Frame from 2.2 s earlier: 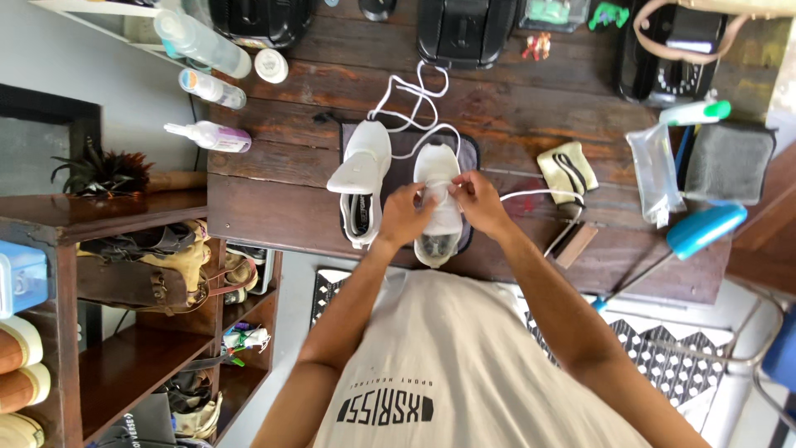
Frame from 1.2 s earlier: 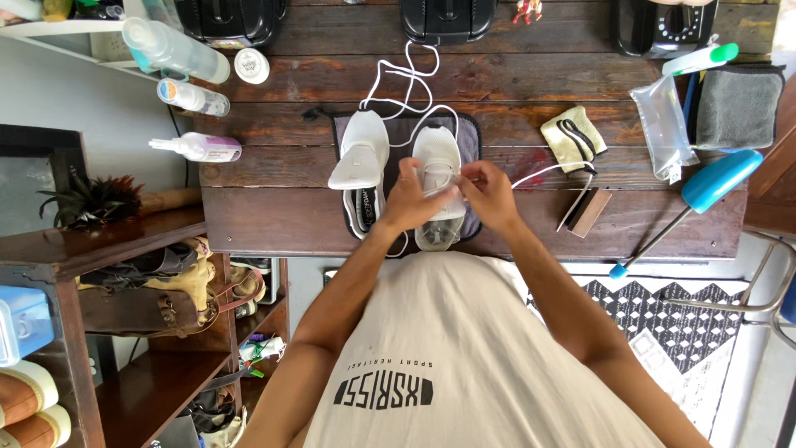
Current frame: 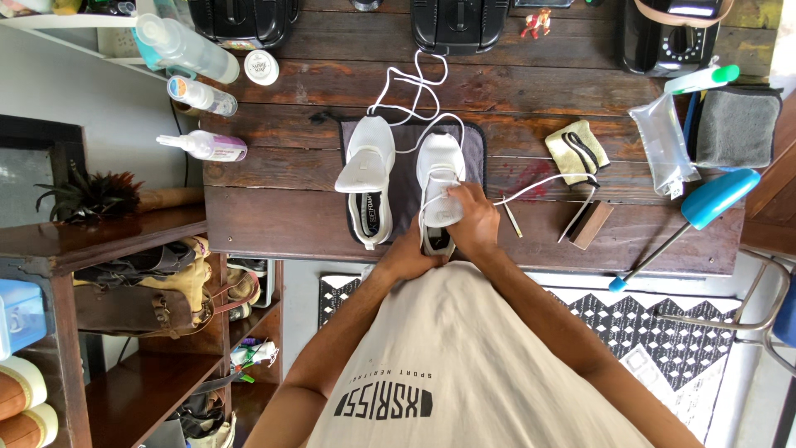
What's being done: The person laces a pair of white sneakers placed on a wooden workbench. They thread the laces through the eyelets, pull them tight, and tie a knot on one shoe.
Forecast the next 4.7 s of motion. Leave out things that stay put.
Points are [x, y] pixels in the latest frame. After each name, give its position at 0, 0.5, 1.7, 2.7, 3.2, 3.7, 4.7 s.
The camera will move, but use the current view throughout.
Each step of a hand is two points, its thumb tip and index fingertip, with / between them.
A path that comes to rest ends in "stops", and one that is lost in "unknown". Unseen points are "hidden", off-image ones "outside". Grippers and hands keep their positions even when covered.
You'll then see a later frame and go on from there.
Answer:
white shoelace: [500, 202] [500, 202] [500, 202] [500, 202] [468, 185] [457, 179] [448, 180]
left hand: [456, 257]/[427, 207] [457, 252]/[430, 213] [453, 221]/[454, 219] [445, 230]/[444, 226] [441, 192]/[428, 193] [414, 189]/[411, 199] [396, 180]/[409, 197]
right hand: [445, 214]/[448, 193] [444, 226]/[459, 203] [442, 226]/[442, 225] [461, 231]/[477, 230] [464, 186]/[465, 186] [470, 190]/[473, 193] [481, 170]/[477, 180]

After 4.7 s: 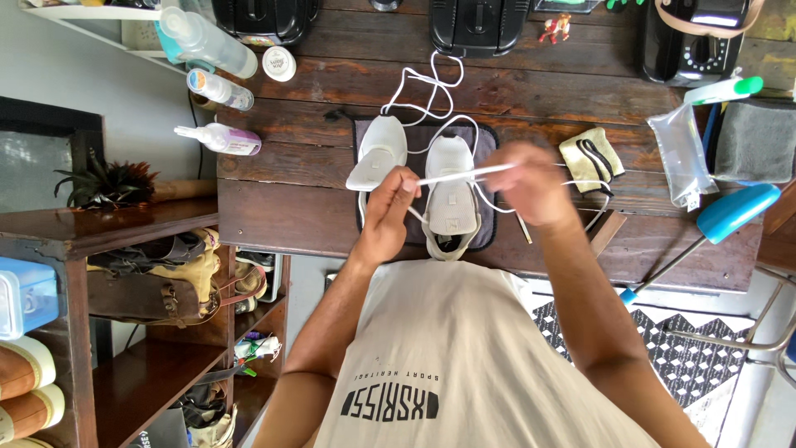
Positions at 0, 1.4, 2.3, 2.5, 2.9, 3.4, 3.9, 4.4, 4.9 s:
white shoelace: [465, 175] [474, 179] [465, 165] [466, 166] [470, 165] [471, 160] [476, 152] [536, 197] [483, 189]
left hand: [409, 177]/[421, 195] [434, 186]/[435, 183] [423, 183]/[423, 180] [426, 184]/[425, 181] [427, 185]/[426, 182] [426, 194]/[430, 185] [428, 197]/[427, 201] [430, 202]/[427, 204] [450, 195]/[444, 191]
right hand: [495, 171]/[490, 181] [505, 155]/[510, 186] [438, 191]/[442, 190] [440, 192]/[441, 190] [439, 193]/[437, 188] [437, 190]/[439, 188] [452, 191]/[458, 192] [710, 214]/[703, 212] [498, 189]/[490, 177]

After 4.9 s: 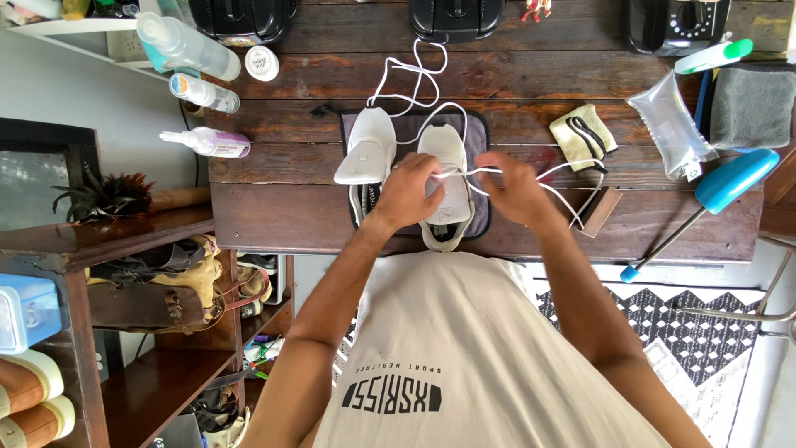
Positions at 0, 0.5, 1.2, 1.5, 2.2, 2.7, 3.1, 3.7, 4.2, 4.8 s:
white shoelace: [470, 172] [463, 175] [454, 169] [454, 171] [455, 172] [449, 169] [456, 170] [463, 174] [468, 183] [441, 178]
left hand: [440, 182]/[433, 179] [430, 166]/[427, 165] [430, 169]/[427, 173] [427, 170]/[423, 175] [425, 166]/[427, 171] [429, 163]/[428, 169] [431, 164]/[431, 170] [434, 181]/[426, 163] [429, 179]/[422, 159] [429, 177]/[430, 158]
right hand: [487, 173]/[479, 161] [460, 185]/[473, 164] [454, 173]/[456, 168] [465, 174]/[467, 173] [473, 157]/[466, 160] [447, 170]/[452, 171] [469, 171]/[468, 177] [482, 169]/[488, 178] [460, 179]/[471, 178] [440, 162]/[444, 160]

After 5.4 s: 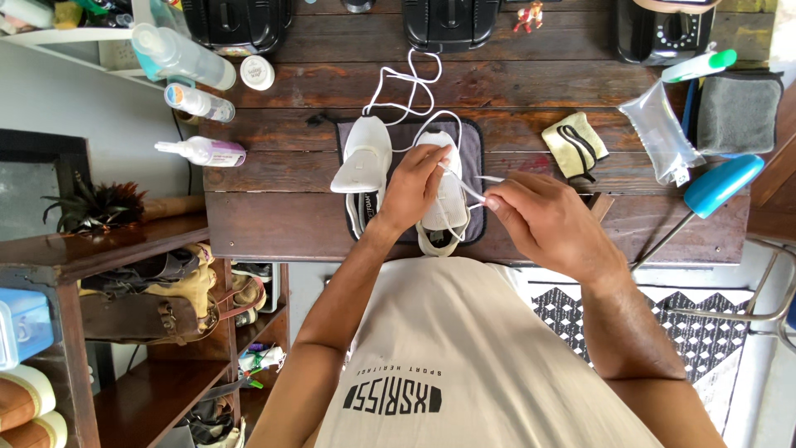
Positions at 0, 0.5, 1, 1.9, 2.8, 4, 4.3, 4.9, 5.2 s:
white shoelace: [465, 187] [471, 175] [462, 163] [450, 165] [453, 161] [450, 162] [445, 161] [429, 189] [413, 191]
left hand: [441, 165]/[451, 147] [462, 162]/[477, 137] [409, 148]/[427, 133] [411, 153]/[433, 143] [454, 194]/[452, 181] [454, 184]/[449, 182] [451, 185]/[450, 183] [371, 220]/[372, 213] [292, 204]/[289, 204]
right hand: [490, 195]/[493, 209] [494, 179]/[482, 173] [525, 166]/[517, 163] [500, 172]/[498, 168] [467, 171]/[472, 173] [457, 179]/[462, 175] [453, 182]/[458, 177] [458, 187]/[459, 177] [462, 183]/[458, 176]

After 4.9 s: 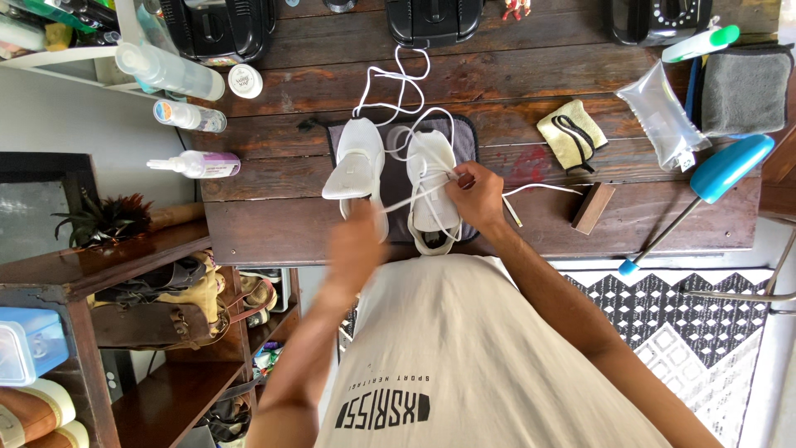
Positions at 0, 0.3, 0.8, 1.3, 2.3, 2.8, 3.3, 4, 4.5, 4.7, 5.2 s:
white sneaker: [433, 190] [429, 192] [429, 193] [429, 192] [426, 193] [428, 192] [422, 193] [421, 194] [419, 191] [415, 200] [415, 200]
white shoelace: [423, 189] [406, 193] [436, 187] [434, 203] [423, 191] [437, 180] [427, 188] [422, 189] [420, 199] [411, 199] [456, 174]
left hand: [365, 224]/[365, 217] [284, 214]/[281, 214] [425, 200]/[423, 198] [428, 190]/[421, 192] [407, 197]/[407, 189] [433, 193]/[428, 193] [424, 194]/[420, 194] [403, 188]/[405, 198] [448, 259]/[447, 262] [443, 251]/[443, 253] [411, 222]/[408, 232]
right hand: [453, 185]/[454, 175] [457, 181]/[452, 174] [452, 191]/[452, 184] [432, 175]/[437, 174] [430, 177]/[446, 170] [445, 190]/[443, 180] [434, 195]/[428, 164] [442, 191]/[434, 162] [425, 218]/[443, 213] [419, 204]/[428, 204] [564, 114]/[565, 115]

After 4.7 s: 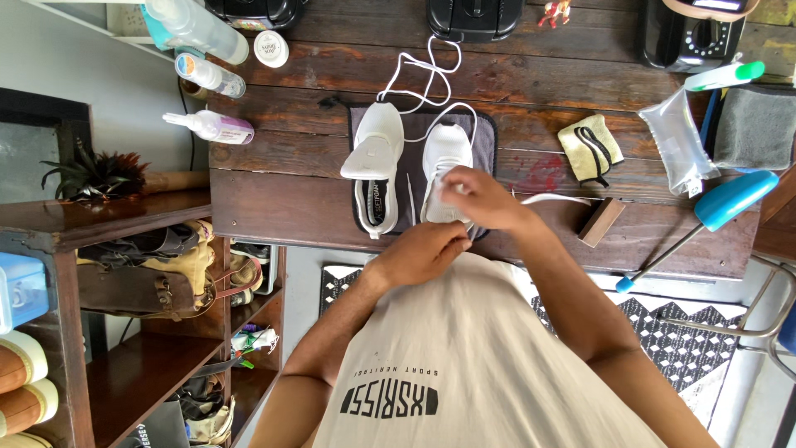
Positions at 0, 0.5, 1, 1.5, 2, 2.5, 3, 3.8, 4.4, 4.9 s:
white shoelace: [438, 189] [487, 169] [452, 179] [481, 167] [500, 169] [476, 163] [474, 162] [475, 163] [492, 164] [486, 192]
left hand: [464, 244]/[462, 247] [440, 210]/[433, 220] [445, 182]/[455, 180] [435, 184]/[441, 169] [425, 178]/[426, 173] [424, 184]/[422, 177] [421, 179]/[418, 177] [431, 199]/[429, 178] [435, 191]/[430, 172] [440, 191]/[433, 179]
right hand: [442, 196]/[449, 197] [600, 123]/[600, 124] [464, 167]/[464, 190] [547, 139]/[534, 156] [578, 157]/[564, 173] [477, 181]/[472, 177] [433, 191]/[438, 186] [436, 182]/[441, 184] [576, 172]/[565, 156] [565, 165]/[557, 174]

